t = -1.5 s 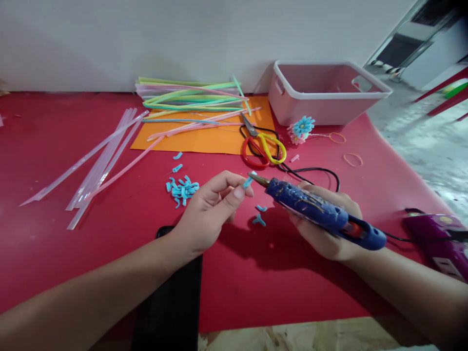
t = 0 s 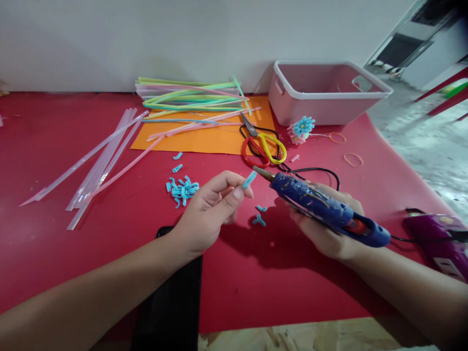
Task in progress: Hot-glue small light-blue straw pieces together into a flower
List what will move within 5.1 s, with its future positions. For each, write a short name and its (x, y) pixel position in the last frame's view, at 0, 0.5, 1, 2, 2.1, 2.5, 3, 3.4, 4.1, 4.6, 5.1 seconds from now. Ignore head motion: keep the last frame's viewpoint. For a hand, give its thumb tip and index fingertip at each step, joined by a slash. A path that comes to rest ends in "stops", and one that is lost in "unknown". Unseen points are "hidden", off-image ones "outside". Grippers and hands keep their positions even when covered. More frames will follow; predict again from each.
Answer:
blue hot glue gun: (322, 206) (315, 206) (312, 208) (305, 205) (307, 207) (303, 211) (300, 211) (301, 211) (305, 211) (307, 204) (316, 170)
small light-blue straw piece: (249, 179) (249, 180) (247, 182) (243, 179) (245, 179) (245, 178) (246, 180) (247, 180) (248, 179) (246, 179) (271, 210)
left hand: (249, 188)/(246, 199) (251, 189)/(246, 198) (249, 186)/(246, 195) (244, 184)/(242, 196) (242, 184)/(243, 196) (239, 183)/(243, 196) (241, 184)/(244, 197) (240, 184)/(246, 195) (246, 184)/(244, 195) (251, 187)/(243, 197) (266, 212)/(268, 227)
right hand: (294, 213)/(297, 212) (294, 216)/(292, 212) (293, 217)/(293, 213) (292, 217)/(293, 215) (291, 217)/(293, 216) (287, 219)/(294, 220) (286, 219)/(288, 218) (288, 219)/(291, 217) (286, 215)/(294, 216) (292, 212)/(296, 213) (280, 202)/(283, 198)

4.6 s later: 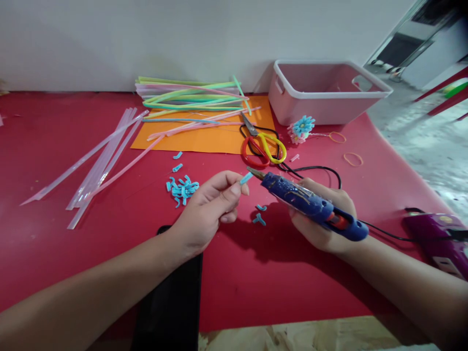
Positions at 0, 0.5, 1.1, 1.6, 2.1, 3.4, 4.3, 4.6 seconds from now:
blue hot glue gun: (306, 203) (316, 169) (318, 167) (320, 189) (304, 212) (310, 207) (317, 167) (306, 167)
small light-blue straw piece: (246, 178) (271, 209) (272, 211) (259, 190) (248, 179) (247, 179) (272, 207) (269, 205)
left hand: (251, 186)/(243, 196) (266, 211)/(268, 226) (270, 219)/(268, 218) (259, 195)/(256, 205) (251, 184)/(243, 196) (254, 186)/(243, 193) (261, 205)/(264, 208) (263, 213)/(265, 205)
right hand: (292, 211)/(295, 212) (280, 201)/(283, 197) (277, 201)/(287, 193) (284, 204)/(289, 203) (290, 216)/(298, 217) (294, 209)/(299, 210) (280, 201)/(283, 195) (277, 197)/(280, 191)

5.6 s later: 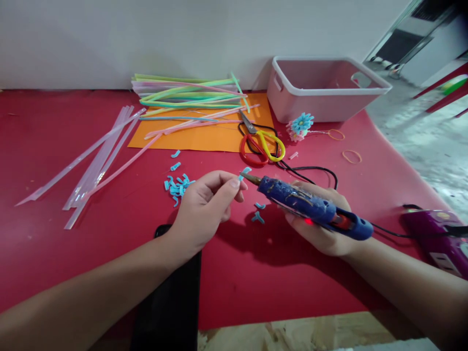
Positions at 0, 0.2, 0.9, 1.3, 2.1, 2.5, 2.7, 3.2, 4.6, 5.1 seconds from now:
blue hot glue gun: (308, 205) (302, 203) (309, 203) (311, 202) (315, 202) (317, 203) (317, 203) (316, 205) hidden hidden
left hand: (238, 181)/(242, 190) (240, 182)/(245, 190) (241, 181)/(244, 190) (241, 181)/(244, 191) (240, 183)/(244, 191) (241, 183)/(245, 191) (241, 184)/(246, 190) (241, 182)/(244, 191) (241, 181)/(233, 190) (175, 186)/(161, 191)

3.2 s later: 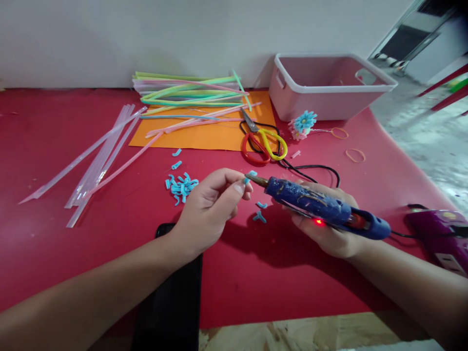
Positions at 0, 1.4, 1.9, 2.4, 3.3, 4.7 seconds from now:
blue hot glue gun: (320, 205) hidden hidden (330, 183) (340, 176) (318, 176)
small light-blue straw piece: (249, 176) (242, 170) hidden hidden hidden hidden
small light-blue straw piece: (262, 217) (262, 217) (262, 217) (262, 217) hidden (260, 205)
left hand: (243, 181)/(246, 190) (243, 179)/(235, 189) (176, 185)/(163, 190) (205, 176)/(188, 190) (263, 215)/(262, 217) (268, 214)/(253, 189)

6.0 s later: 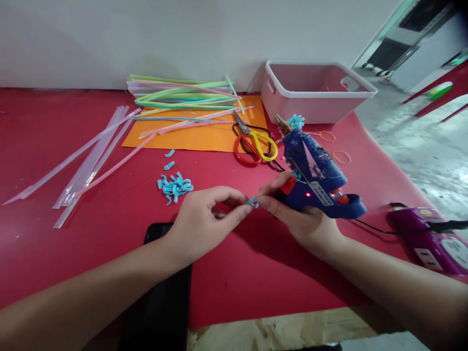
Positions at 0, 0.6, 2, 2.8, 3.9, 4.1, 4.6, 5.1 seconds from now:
blue hot glue gun: (316, 173) (318, 191) (294, 205) (294, 205) (293, 208) (292, 206) (292, 209) (319, 213)
small light-blue straw piece: (252, 202) (242, 185) (234, 178) (233, 179) (235, 180) (235, 180) (235, 180) (240, 185)
left hand: (250, 209)/(246, 209) (244, 192)/(248, 199) (232, 186)/(231, 195) (231, 186)/(230, 194) (232, 189)/(228, 201) (234, 188)/(229, 201) (238, 189)/(229, 199) (241, 193)/(232, 205)
right hand: (260, 199)/(275, 190) (272, 197)/(278, 204) (277, 213)/(280, 213) (278, 213)/(280, 213) (277, 215)/(281, 217) (277, 214)/(282, 215) (276, 217)/(281, 218) (280, 213)/(285, 215)

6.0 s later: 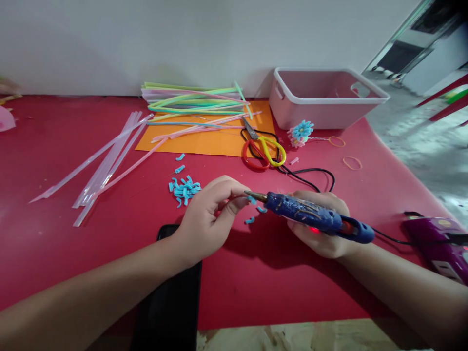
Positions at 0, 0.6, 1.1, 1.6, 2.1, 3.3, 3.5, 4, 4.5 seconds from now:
blue hot glue gun: (313, 215) (318, 218) (315, 219) (321, 220) (320, 225) (319, 219) (319, 220) (320, 221) (317, 216)

